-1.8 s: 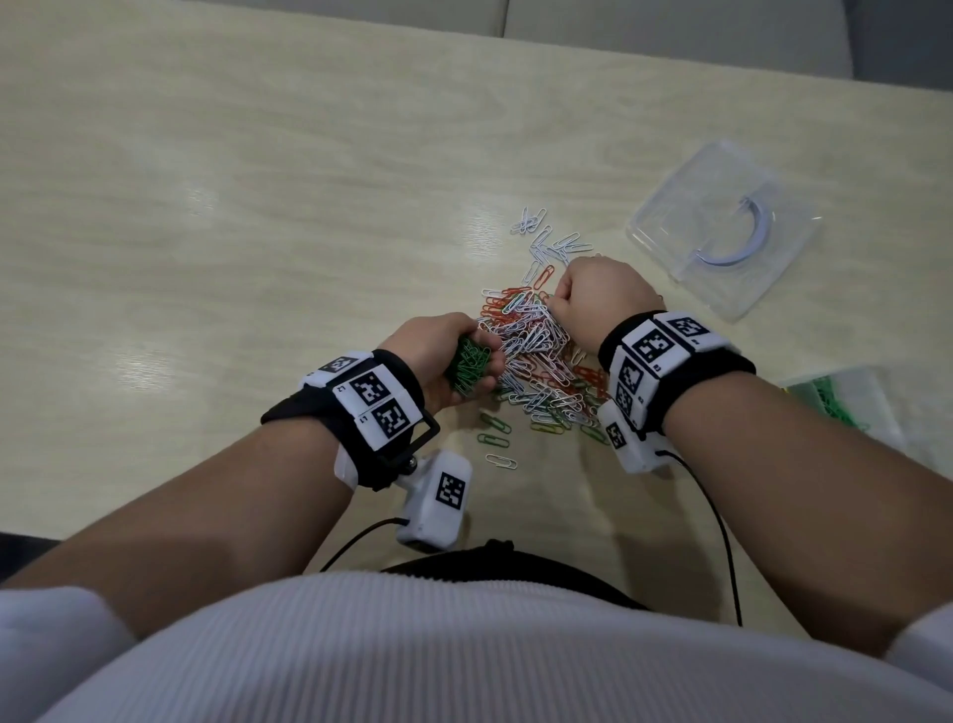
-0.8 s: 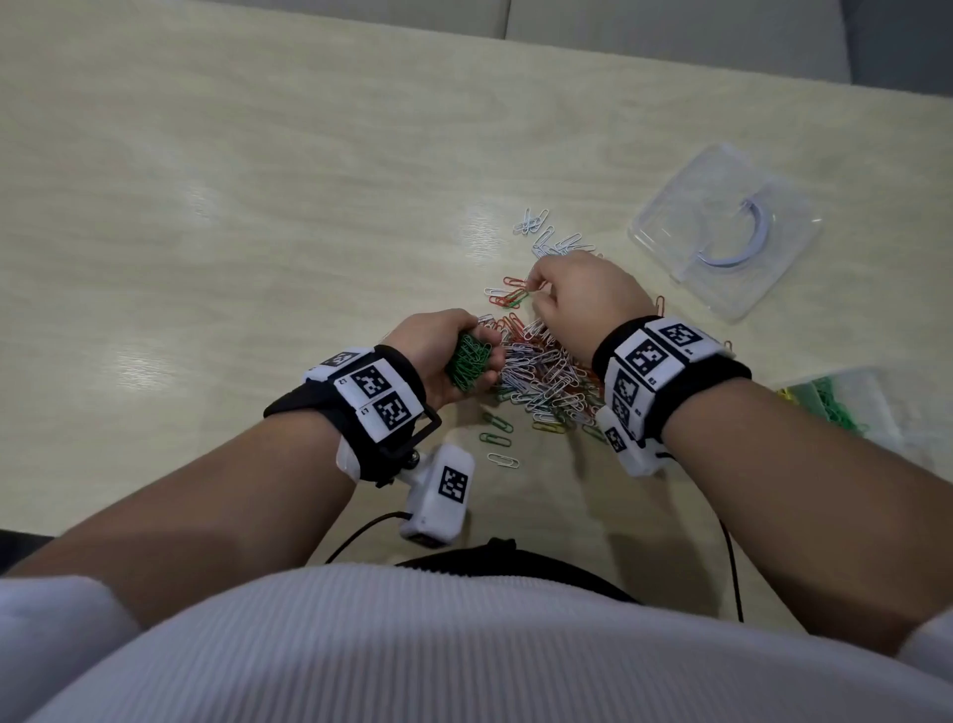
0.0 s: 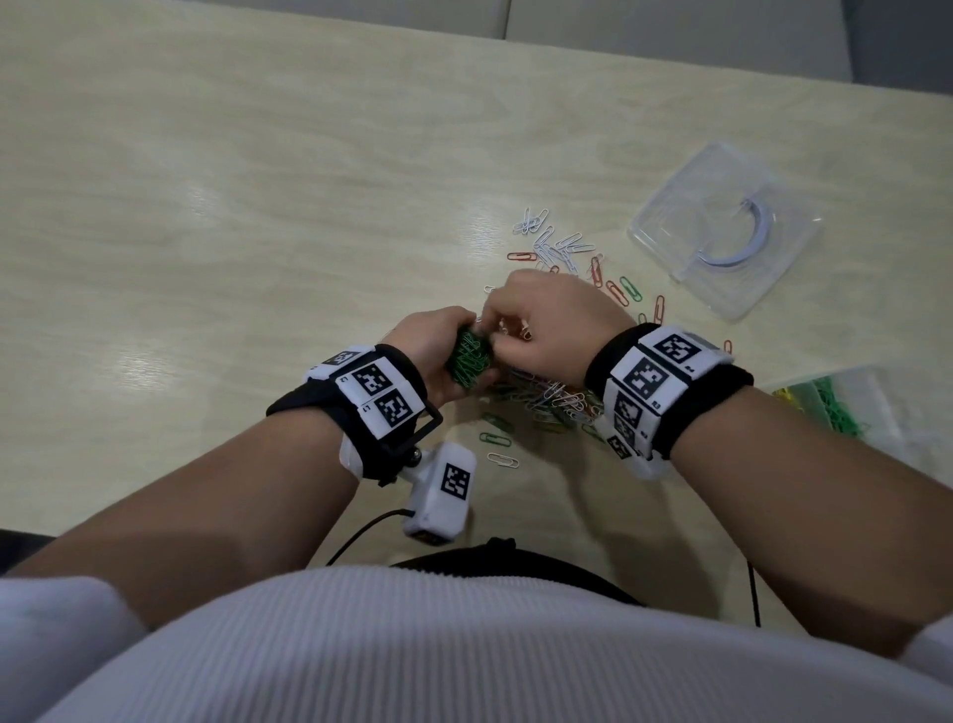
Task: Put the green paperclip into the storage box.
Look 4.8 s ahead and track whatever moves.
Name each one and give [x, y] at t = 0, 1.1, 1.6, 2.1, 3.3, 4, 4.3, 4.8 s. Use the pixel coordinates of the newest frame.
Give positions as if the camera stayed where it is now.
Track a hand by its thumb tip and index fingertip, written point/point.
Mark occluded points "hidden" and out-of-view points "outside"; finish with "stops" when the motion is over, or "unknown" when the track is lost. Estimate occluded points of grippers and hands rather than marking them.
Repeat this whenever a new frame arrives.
large bunch of green paperclips: [471, 358] [479, 372] [472, 374] [461, 377] [443, 368] [455, 366] [457, 367] [459, 374]
left hand: [478, 322]/[495, 331] [488, 333]/[508, 351] [482, 336]/[500, 353] [471, 337]/[490, 356] [453, 334]/[469, 346] [461, 324]/[485, 344] [466, 328]/[487, 346] [468, 335]/[487, 355]
right hand: [494, 332]/[488, 333] [567, 320]/[572, 315] [591, 296]/[595, 298] [564, 326]/[576, 319] [510, 320]/[496, 320] [524, 313]/[515, 319] [500, 315]/[499, 320] [548, 338]/[539, 339]

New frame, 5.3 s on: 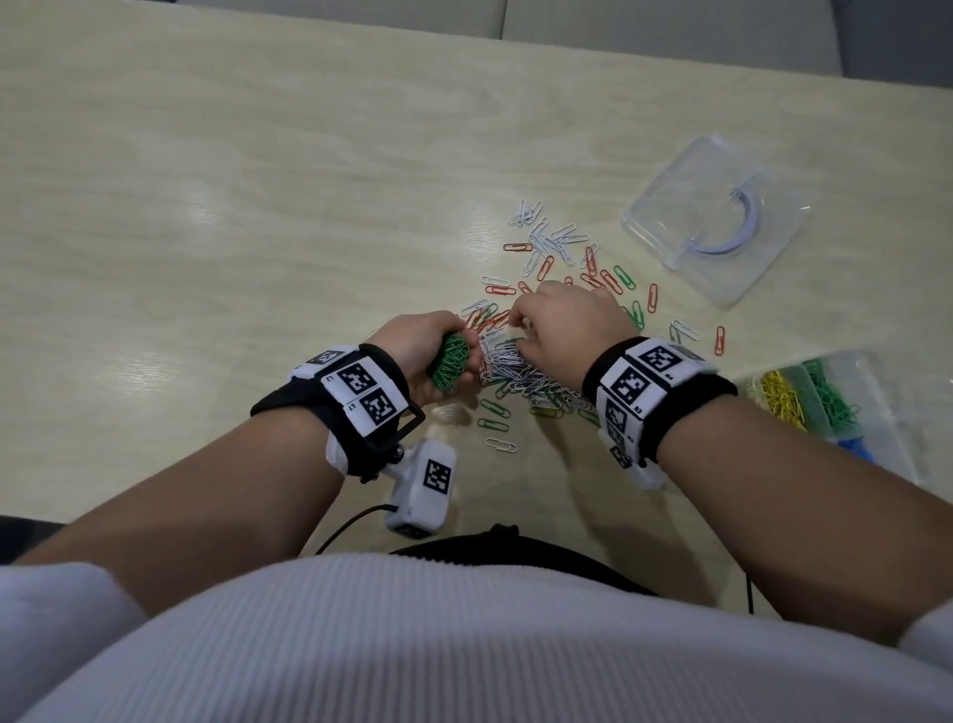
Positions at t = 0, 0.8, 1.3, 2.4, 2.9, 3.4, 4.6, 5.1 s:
large bunch of green paperclips: [450, 361] [445, 358] [444, 360] [447, 361] [450, 359] [462, 350] [557, 366] [584, 351]
green paperclip: [624, 277] [624, 277] [624, 277] [624, 277] [624, 277] [624, 277] [624, 277] [603, 321]
left hand: [463, 325]/[473, 340] [457, 321]/[469, 338] [459, 323]/[473, 338] [458, 324]/[470, 339] [460, 322]/[474, 338] [472, 313]/[489, 329] [566, 328]/[589, 350] [588, 313]/[612, 330]
right hand: [514, 333]/[511, 319] [523, 345]/[526, 342] [485, 299]/[480, 303] [522, 319]/[521, 322] [534, 276]/[531, 271] [532, 302]/[546, 288] [642, 283]/[643, 295] [621, 314]/[613, 320]

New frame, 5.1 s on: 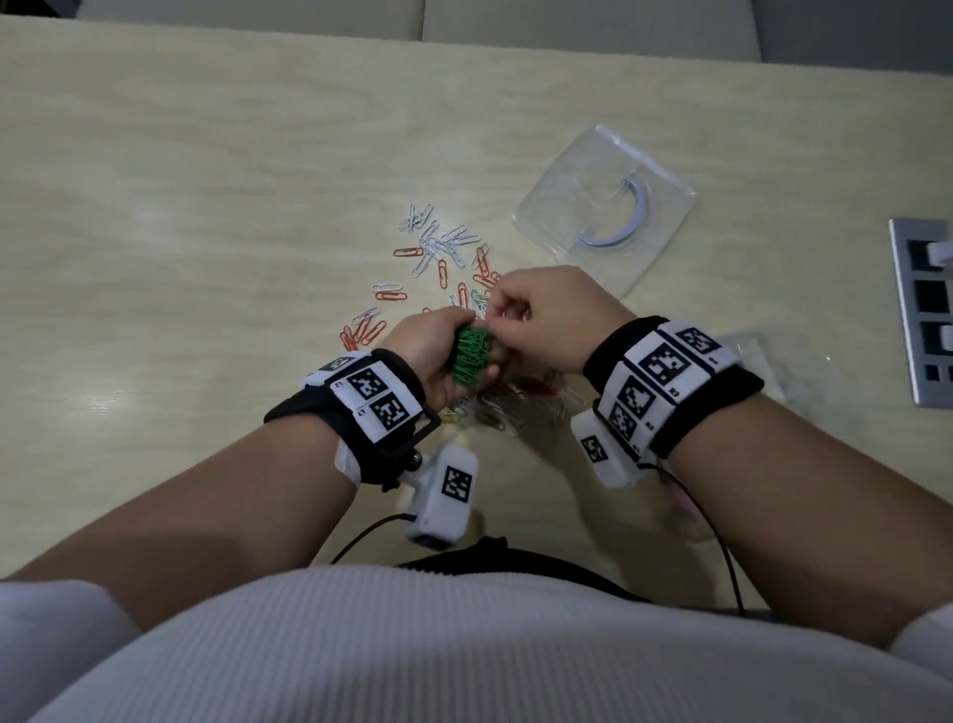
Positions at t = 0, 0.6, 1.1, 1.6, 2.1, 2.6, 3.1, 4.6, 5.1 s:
large bunch of green paperclips: [471, 355] [459, 372] [467, 364] [457, 368] [453, 371] [451, 368] [448, 366] [422, 364] [419, 379]
left hand: [472, 315]/[496, 331] [465, 334]/[489, 352] [473, 332]/[491, 342] [466, 324]/[479, 344] [470, 322]/[474, 342] [471, 329]/[476, 337] [458, 323]/[465, 340] [435, 327]/[441, 340] [433, 341]/[447, 349]
right hand: [499, 316]/[492, 322] [534, 321]/[543, 317] [487, 329]/[484, 336] [535, 313]/[528, 310] [521, 316]/[525, 310] [465, 348]/[465, 350] [518, 321]/[527, 323] [470, 296]/[483, 291] [421, 350]/[421, 354]

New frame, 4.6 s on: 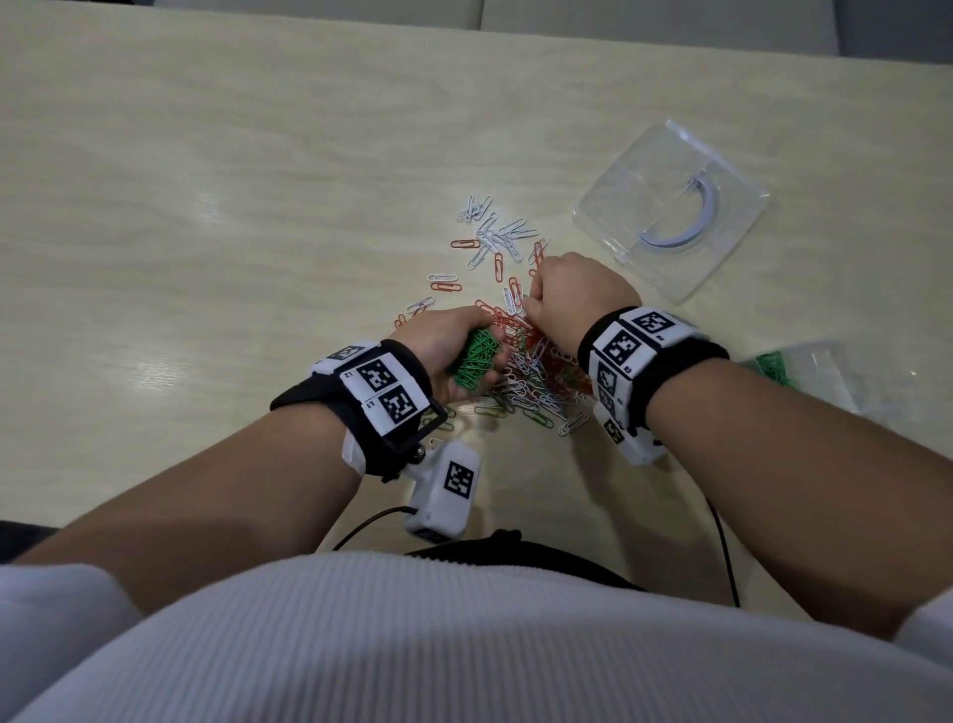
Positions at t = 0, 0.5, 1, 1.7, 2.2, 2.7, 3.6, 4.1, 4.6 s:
large bunch of green paperclips: [476, 356] [473, 369] [456, 373] [461, 375] [467, 375] [468, 373] [629, 340] [797, 333] [788, 375]
left hand: [491, 320]/[498, 334] [489, 334]/[502, 343] [466, 342]/[475, 358] [472, 345]/[482, 363] [479, 344]/[487, 364] [481, 343]/[492, 362] [662, 311]/[677, 333] [838, 299]/[866, 329] [894, 335]/[903, 384]
right hand: [526, 292]/[538, 287] [479, 342]/[479, 347] [539, 341]/[536, 339] [549, 329]/[548, 330] [555, 338]/[533, 310] [521, 326]/[507, 328] [880, 354]/[862, 353] [891, 424]/[873, 397] [881, 424]/[874, 406]

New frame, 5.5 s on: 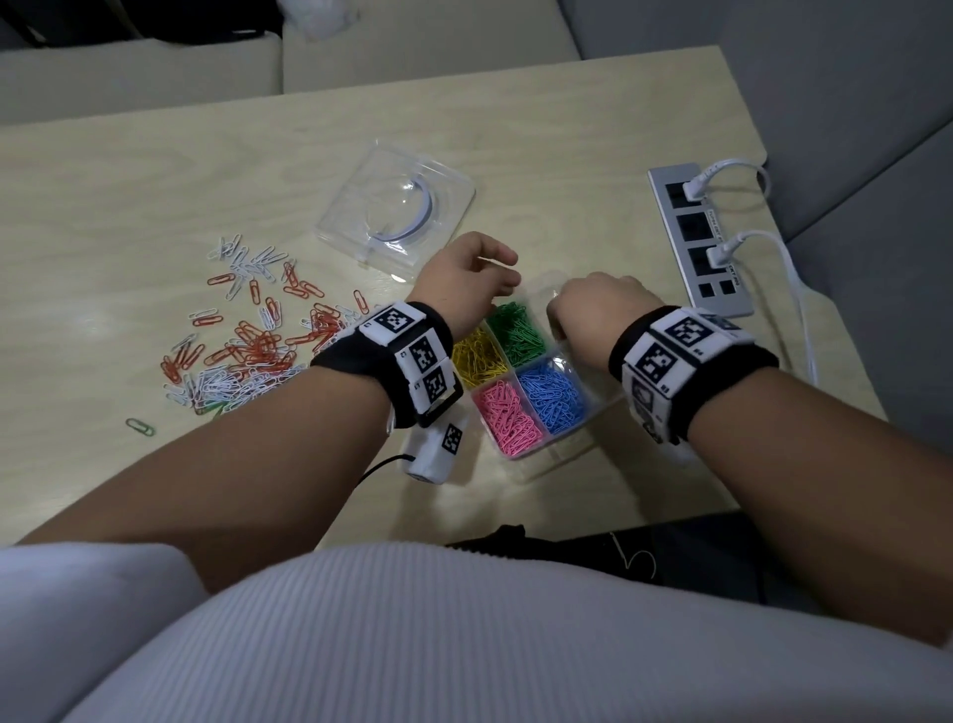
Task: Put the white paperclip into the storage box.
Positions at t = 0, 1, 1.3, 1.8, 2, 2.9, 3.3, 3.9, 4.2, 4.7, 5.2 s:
left hand: [503, 279]/[514, 262] [300, 369]/[306, 380] [299, 380]/[313, 389] [316, 355]/[336, 367] [324, 334]/[340, 364] [305, 357]/[317, 374] [287, 356]/[302, 375] stops
right hand: [575, 330]/[561, 331] [396, 336]/[391, 348] [396, 359]/[392, 353] [389, 359]/[391, 366] [336, 361]/[347, 366] [386, 322]/[388, 321] [383, 322]/[392, 324] [403, 314]/[398, 309] [398, 320]/[394, 313] [414, 302]/[415, 304] [313, 363]/[320, 362]

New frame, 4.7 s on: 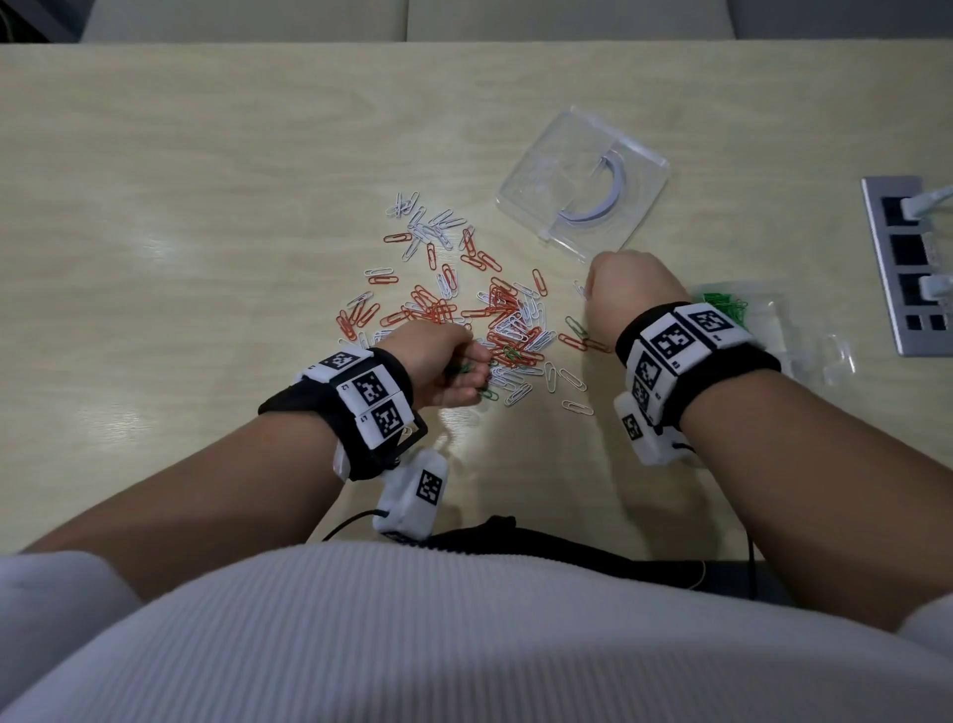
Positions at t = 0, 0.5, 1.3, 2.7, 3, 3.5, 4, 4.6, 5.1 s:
small bunch of green paperclips: [462, 368] [462, 370] [447, 380] [397, 407] [410, 414] [379, 423] [357, 420] [320, 420] [315, 420]
left hand: [468, 335]/[488, 358] [471, 331]/[494, 360] [466, 337]/[486, 368] [416, 374]/[425, 399] [425, 381]/[438, 405] [395, 393]/[407, 419] [375, 399]/[387, 416] [333, 397]/[348, 411] [328, 394]/[345, 406]
right hand: [606, 292]/[598, 292] [508, 343]/[514, 343] [479, 347]/[475, 348] [478, 382]/[484, 374] [423, 404]/[432, 401] [451, 378]/[460, 374] [433, 392]/[434, 390] [386, 378]/[389, 367] [316, 410]/[322, 408]

